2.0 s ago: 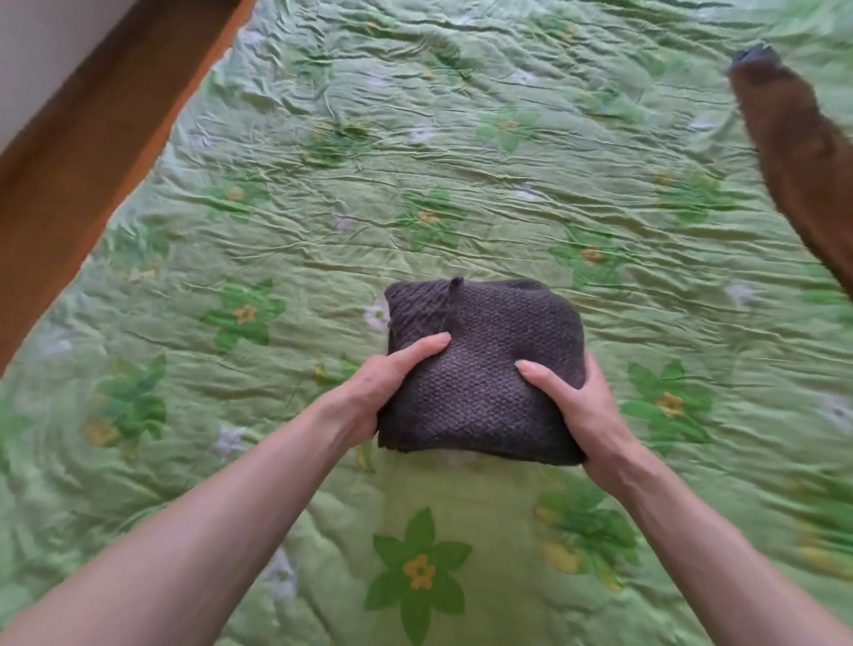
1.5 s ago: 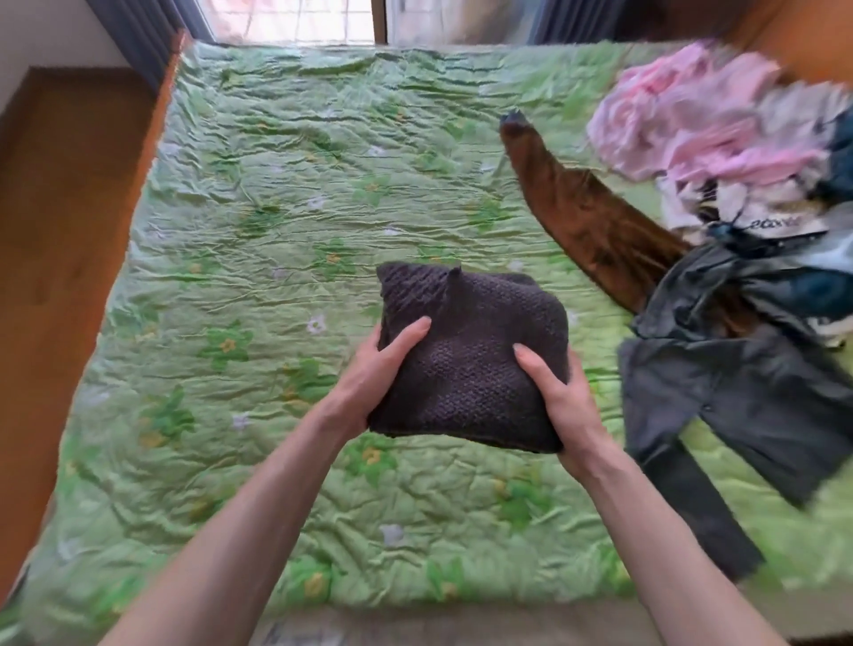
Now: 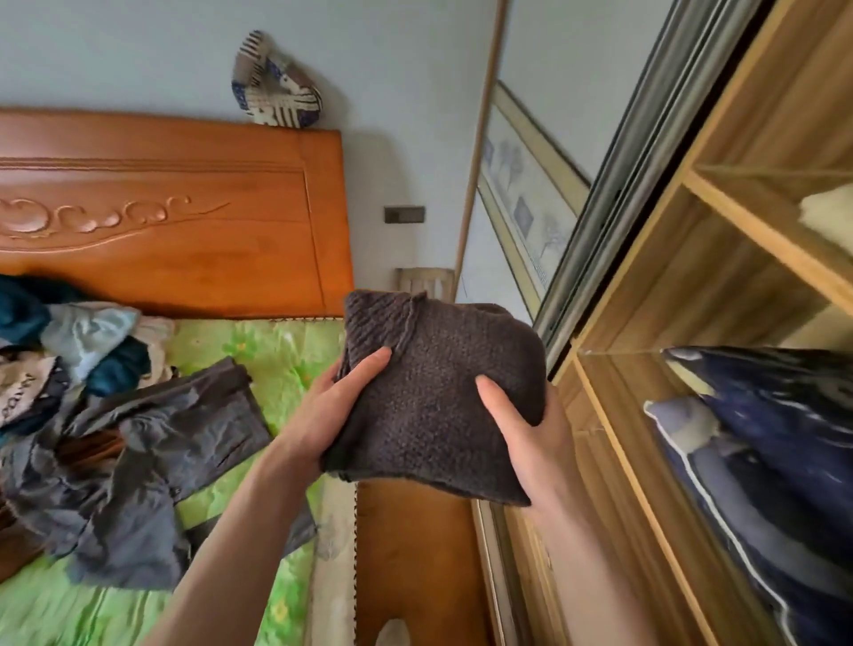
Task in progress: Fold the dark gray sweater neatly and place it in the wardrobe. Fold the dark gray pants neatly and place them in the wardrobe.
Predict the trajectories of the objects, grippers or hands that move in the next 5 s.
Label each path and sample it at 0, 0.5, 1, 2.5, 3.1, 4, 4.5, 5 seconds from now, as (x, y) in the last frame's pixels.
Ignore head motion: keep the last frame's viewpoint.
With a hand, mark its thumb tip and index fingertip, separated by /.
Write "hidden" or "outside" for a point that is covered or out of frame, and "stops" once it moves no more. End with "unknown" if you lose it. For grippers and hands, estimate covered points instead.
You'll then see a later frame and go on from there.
dark gray knit sweater: (437, 396) (541, 363) (651, 211) outside outside hidden hidden hidden
left hand: (389, 353)/(396, 358) (504, 291)/(501, 314) (627, 130)/(631, 170) outside outside (373, 163)/(364, 142) (176, 215)/(156, 201) (66, 307)/(19, 303)
right hand: (484, 384)/(515, 365) (649, 348)/(650, 353) (754, 188)/(792, 212) outside outside (473, 167)/(486, 136) (289, 199)/(294, 168) (155, 235)/(139, 216)

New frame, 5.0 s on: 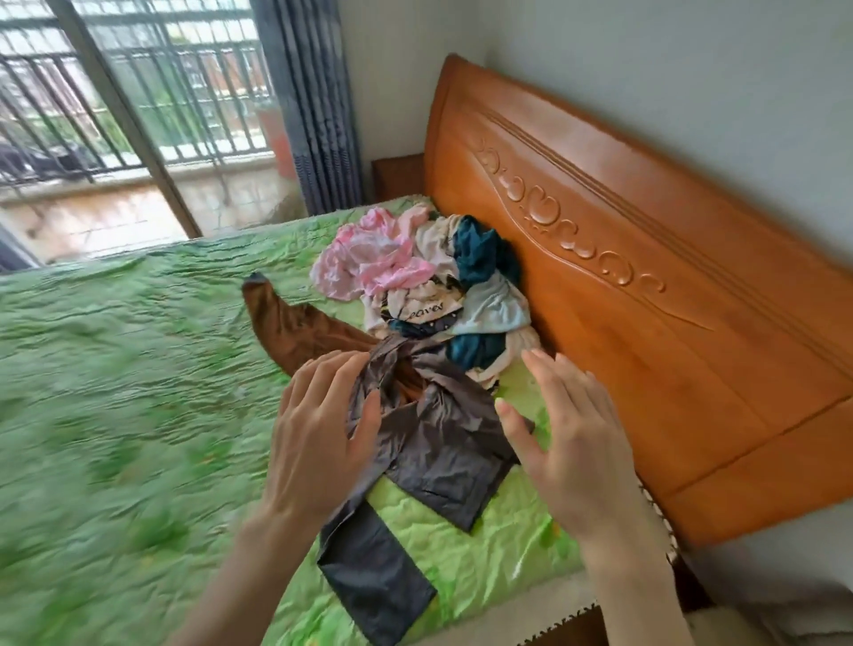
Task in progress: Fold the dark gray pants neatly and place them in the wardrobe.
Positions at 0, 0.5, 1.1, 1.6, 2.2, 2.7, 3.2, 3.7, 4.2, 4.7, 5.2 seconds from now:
dark gray pants: (426, 440) (426, 440) (426, 440) (426, 440) (426, 440) (420, 438) (416, 434) (375, 376) (244, 327) (115, 219) (29, 228)
left hand: (374, 395)/(363, 358) (327, 403)/(319, 379) (373, 429)/(369, 410) (439, 455)/(439, 443) (464, 513)/(462, 486) (438, 513)/(439, 498) (358, 485)/(360, 466) (271, 395)/(277, 385) outside outside outside
right hand: (504, 402)/(527, 353) (423, 379)/(433, 344) (448, 434)/(456, 407) (509, 461)/(516, 437) (531, 436)/(512, 419) (542, 427)/(528, 419) (525, 394)/(513, 382) (441, 268)/(440, 264) (263, 173)/(259, 164) outside outside

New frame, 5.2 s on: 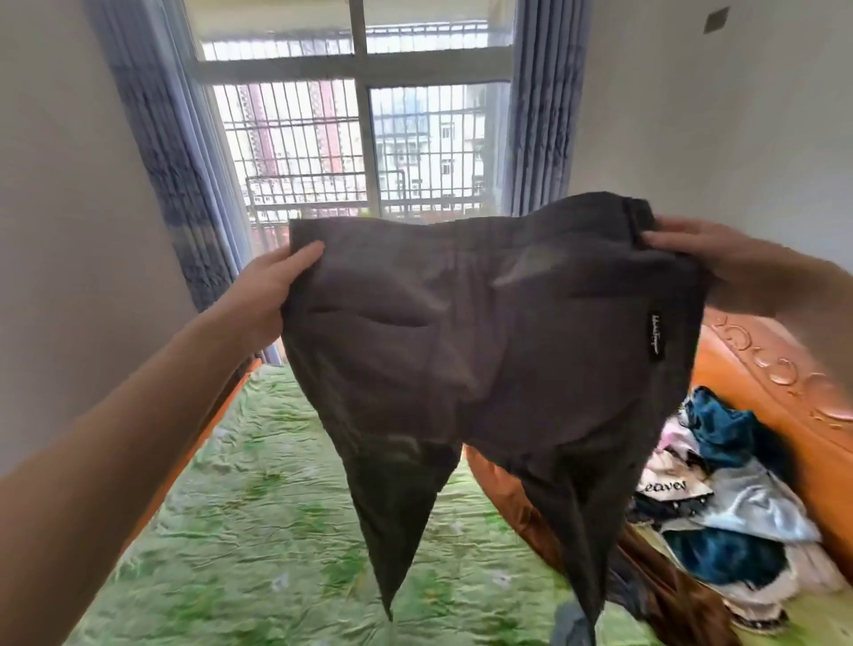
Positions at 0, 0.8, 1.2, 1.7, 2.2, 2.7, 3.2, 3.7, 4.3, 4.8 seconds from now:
dark gray pants: (486, 373) (472, 410) (469, 430) (432, 506) (426, 493) (435, 497) (432, 451) (449, 457) (445, 471) (428, 526)
left hand: (322, 249)/(332, 253) (325, 264)/(333, 273) (366, 286)/(381, 299) (443, 358)/(454, 370) (390, 361)/(410, 362) (395, 358)/(396, 350) (368, 285)/(356, 260) (365, 297)/(364, 282) (392, 330)/(405, 293) (428, 397)/(404, 391)
right hand: (637, 238)/(611, 235) (607, 241)/(602, 244) (549, 268)/(550, 275) (457, 368)/(438, 356) (476, 414)/(509, 341) (497, 376)/(492, 375) (515, 312)/(522, 308) (498, 277)/(520, 288) (503, 286)/(475, 254) (446, 391)/(452, 390)

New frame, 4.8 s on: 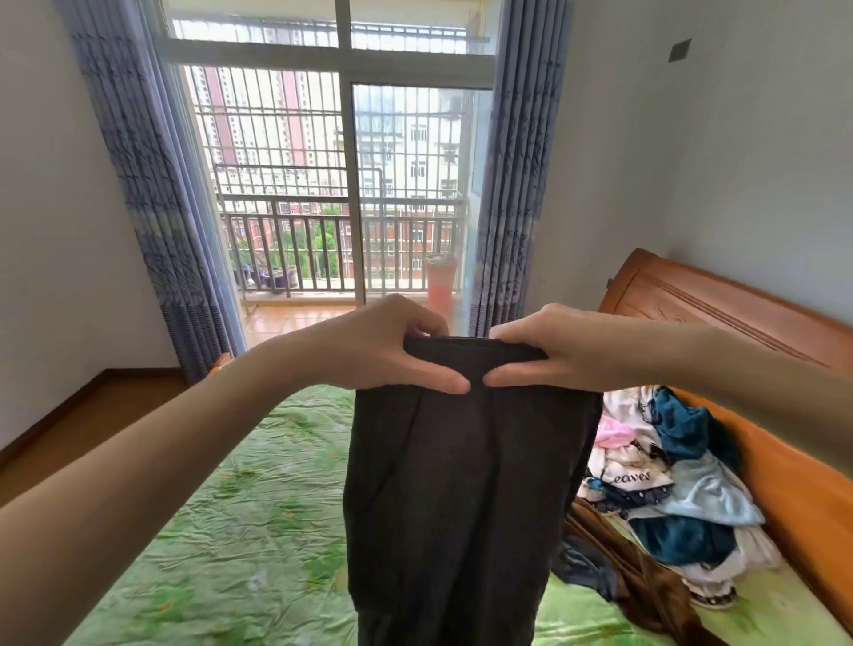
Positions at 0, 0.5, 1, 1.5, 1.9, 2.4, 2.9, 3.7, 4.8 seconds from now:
dark gray pants: (460, 506) (423, 513) (396, 318) (395, 409) (417, 553) (424, 624) outside outside outside
left hand: (467, 382)/(440, 376) (384, 471)/(400, 451) (368, 200)/(359, 192) (364, 397)/(365, 387) outside outside outside outside outside
right hand: (484, 376)/(482, 376) (483, 484)/(455, 463) (424, 200)/(433, 191) (457, 397)/(444, 389) outside outside outside outside outside

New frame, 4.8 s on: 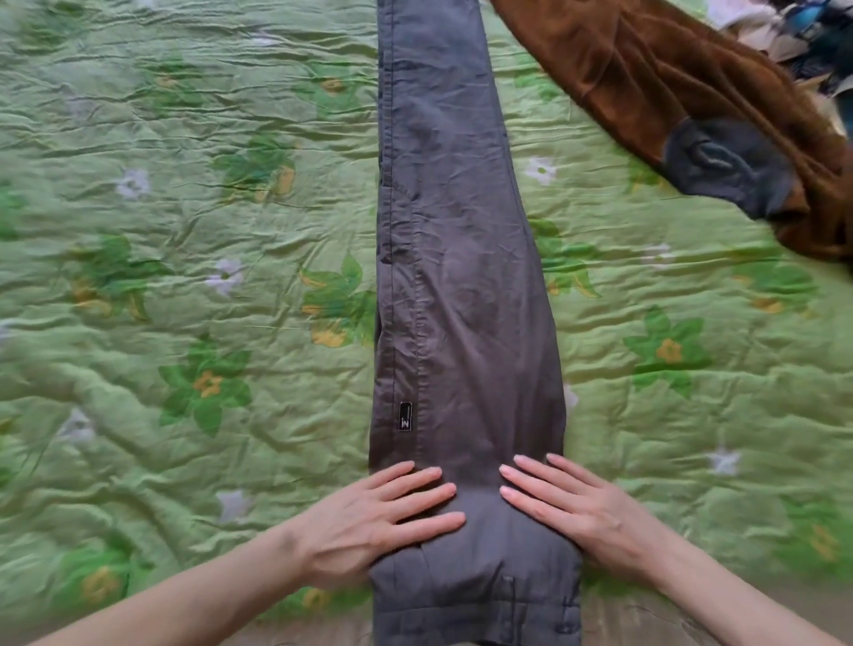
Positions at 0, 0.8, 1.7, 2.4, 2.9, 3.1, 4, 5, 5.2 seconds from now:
dark gray pants: (464, 326) (459, 308) (457, 280) (457, 279) (461, 329) (464, 319) (451, 296) (454, 307) (454, 311)
left hand: (397, 537)/(460, 504) (399, 391)/(404, 397) (458, 417)/(447, 352) (394, 453)/(435, 390) (422, 434)/(424, 431) (405, 370)/(412, 365) (386, 349)/(384, 333) (388, 361)/(383, 365) (386, 364)/(381, 368)
right hand: (550, 509)/(506, 481) (550, 390)/(542, 398) (480, 385)/(506, 331) (529, 446)/(506, 391) (617, 459)/(616, 441) (559, 402)/(569, 384) (567, 327)/(562, 353) (554, 360)/(561, 364) (552, 363)/(558, 372)

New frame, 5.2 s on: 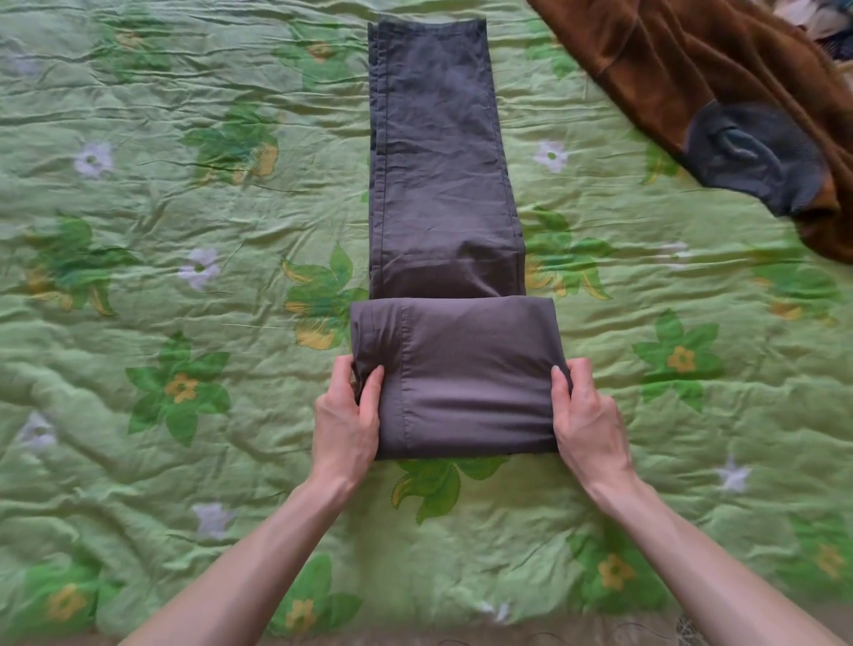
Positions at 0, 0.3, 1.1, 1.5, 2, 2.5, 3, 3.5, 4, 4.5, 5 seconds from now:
dark gray pants: (453, 317) (453, 317) (452, 335) (460, 355) (456, 322) (448, 304) (445, 297) (447, 290) (450, 297) (454, 347) (450, 312)
left hand: (377, 369)/(372, 373) (377, 384)/(350, 343) (380, 471)/(412, 410) (386, 450)/(384, 434) (383, 345)/(384, 338) (374, 319)/(367, 321) (399, 322)/(386, 286) (433, 339)/(417, 285) (399, 389)/(422, 327) (382, 412)/(380, 380) (379, 299)/(368, 295)
right hand: (557, 372)/(563, 380) (535, 374)/(546, 330) (570, 478)/(518, 402) (583, 451)/(588, 421) (534, 341)/(551, 330) (540, 292)/(541, 305) (512, 292)/(518, 257) (471, 317)/(488, 266) (502, 399)/(483, 315) (539, 406)/(532, 375) (513, 322)/(532, 294)

